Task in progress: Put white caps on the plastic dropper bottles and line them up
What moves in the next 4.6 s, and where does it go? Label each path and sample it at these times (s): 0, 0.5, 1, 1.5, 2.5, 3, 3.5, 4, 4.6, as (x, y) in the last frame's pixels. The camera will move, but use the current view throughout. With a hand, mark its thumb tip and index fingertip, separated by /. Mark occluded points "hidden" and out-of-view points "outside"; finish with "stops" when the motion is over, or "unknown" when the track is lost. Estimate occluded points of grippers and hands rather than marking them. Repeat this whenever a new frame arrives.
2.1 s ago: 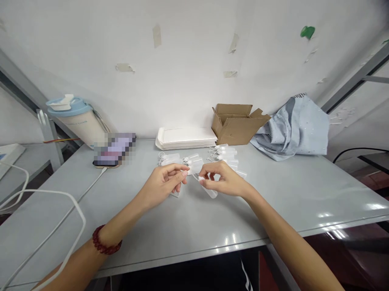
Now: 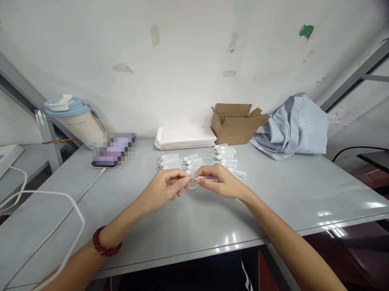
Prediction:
clear dropper bottle with white cap: (204, 182) (204, 182) (197, 173) (195, 173) (195, 173) (196, 172) (197, 171) (194, 174) (194, 176)
left hand: (191, 178)/(191, 187) (192, 183)/(192, 193) (186, 173)/(185, 183) (184, 172)/(182, 182) (184, 173)/(182, 183) (183, 171)/(181, 181) (184, 169)/(184, 176) (172, 160)/(174, 162) (172, 160)/(175, 163)
right hand: (197, 180)/(195, 184) (198, 183)/(197, 182) (196, 173)/(197, 176) (198, 169)/(199, 178) (196, 171)/(194, 178) (195, 172)/(192, 176) (196, 173)/(194, 173) (204, 177)/(197, 177) (200, 178)/(199, 167)

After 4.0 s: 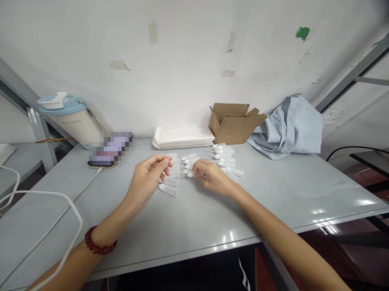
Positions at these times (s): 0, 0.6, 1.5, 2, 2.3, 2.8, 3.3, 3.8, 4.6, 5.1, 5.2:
clear dropper bottle with white cap: (236, 172) (236, 172) (229, 175) (218, 174) (206, 175) (198, 185) (198, 183) (198, 177) (201, 175) (202, 182) (202, 182)
left hand: (170, 160)/(172, 162) (170, 160)/(173, 162) (173, 163)/(176, 166) (177, 166)/(179, 169) (186, 171)/(187, 182) (189, 175)/(192, 179) (184, 169)/(185, 179) (183, 171)/(187, 171) (187, 178)/(194, 178) (186, 184)/(192, 190) (186, 184)/(192, 191)
right hand: (202, 176)/(195, 177) (198, 178)/(197, 166) (227, 175)/(232, 175) (217, 173)/(220, 174) (204, 175)/(203, 177) (197, 186)/(189, 184) (198, 186)/(193, 186) (198, 179)/(194, 180) (200, 176)/(193, 178) (198, 182)/(193, 186) (198, 183)/(193, 187)

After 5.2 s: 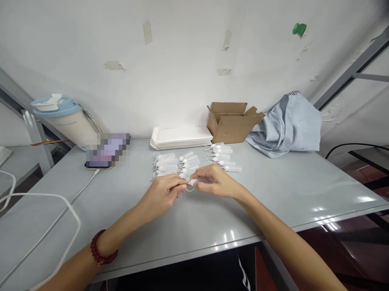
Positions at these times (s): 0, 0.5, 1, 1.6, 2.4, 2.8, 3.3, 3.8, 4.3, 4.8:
clear dropper bottle with white cap: (198, 183) (199, 178) (198, 177) (197, 180) (191, 176) (193, 177) (188, 171) (199, 192) (200, 182) (199, 179)
left hand: (184, 185)/(190, 191) (186, 179)/(190, 178) (185, 178)/(186, 182) (185, 181)/(184, 188) (178, 177)/(177, 183) (182, 179)/(181, 186) (172, 173)/(170, 180) (173, 173)/(171, 178) (177, 178)/(179, 181) (182, 181)/(181, 187)
right hand: (195, 183)/(190, 187) (196, 179)/(190, 181) (194, 178)/(189, 180) (192, 183)/(185, 183) (190, 188)/(189, 173) (191, 180)/(189, 176) (196, 186)/(195, 171) (201, 198)/(200, 194) (203, 187)/(204, 185) (201, 182)/(203, 182)

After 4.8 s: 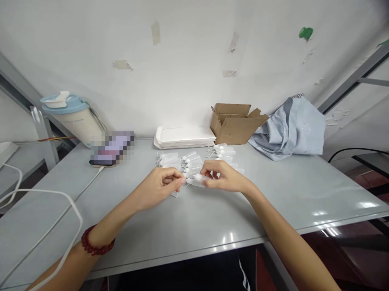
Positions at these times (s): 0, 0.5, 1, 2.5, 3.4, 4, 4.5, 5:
clear dropper bottle with white cap: (203, 179) (200, 181) (200, 181) (197, 183) (202, 176) (197, 182) (195, 186) (191, 184)
left hand: (186, 180)/(185, 186) (185, 171)/(183, 180) (185, 172)/(182, 184) (188, 178)/(186, 187) (186, 177)/(186, 184) (183, 175)/(184, 179) (176, 166)/(178, 169) (177, 168)/(180, 171)
right hand: (205, 182)/(207, 182) (200, 185)/(199, 185) (199, 185)/(199, 186) (198, 189)/(201, 190) (197, 178)/(196, 181) (193, 185)/(195, 184) (195, 187)/(196, 181) (193, 184)/(194, 183)

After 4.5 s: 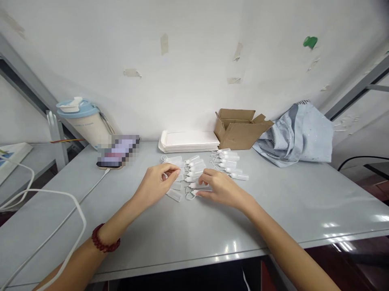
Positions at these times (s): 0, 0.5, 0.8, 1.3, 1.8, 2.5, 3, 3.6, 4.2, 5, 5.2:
clear dropper bottle with white cap: (239, 176) (239, 176) (238, 177) (236, 178) (208, 182) (203, 179) (202, 179) (201, 180) (201, 179) (198, 181) (199, 182)
left hand: (180, 171)/(182, 174) (181, 173)/(184, 175) (181, 174)/(184, 176) (183, 175)/(186, 178) (189, 175)/(189, 184) (187, 173)/(187, 179) (187, 173)/(190, 181) (188, 176)/(187, 187) (192, 183)/(191, 182) (190, 181)/(189, 189) (190, 181)/(188, 189)
right hand: (198, 193)/(200, 187) (197, 190)/(198, 188) (225, 170)/(225, 172) (239, 182)/(237, 180) (203, 185)/(203, 183) (198, 183)/(198, 180) (200, 183)/(197, 179) (199, 186)/(196, 183) (199, 184)/(196, 182) (198, 187)/(195, 185) (198, 188)/(195, 185)

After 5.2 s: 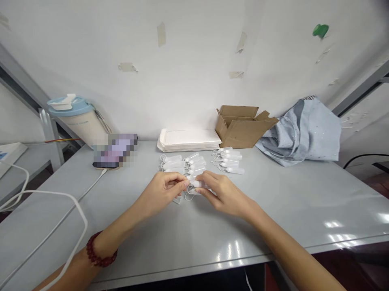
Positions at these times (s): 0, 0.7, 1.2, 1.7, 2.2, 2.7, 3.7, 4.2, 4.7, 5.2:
clear dropper bottle with white cap: (199, 184) (202, 185) (197, 199) stops
clear dropper bottle with white cap: (235, 170) (235, 170) (235, 170) (234, 171) (234, 171) (215, 178) (203, 181) (200, 177) (197, 182) (197, 179)
left hand: (190, 183)/(188, 191) (191, 183)/(190, 192) (184, 180)/(186, 180) (185, 180)/(187, 182) (185, 179)/(187, 183) (186, 180)/(190, 183) (189, 181)/(195, 183) (187, 181)/(194, 184) (189, 186)/(194, 190) (187, 182)/(192, 179)
right hand: (199, 190)/(196, 186) (198, 189)/(195, 185) (201, 205)/(201, 195) (227, 166)/(228, 169) (237, 173)/(232, 171) (213, 181)/(210, 178) (205, 182)/(201, 181) (206, 178)/(200, 179) (204, 181)/(203, 187) (204, 179)/(200, 181)

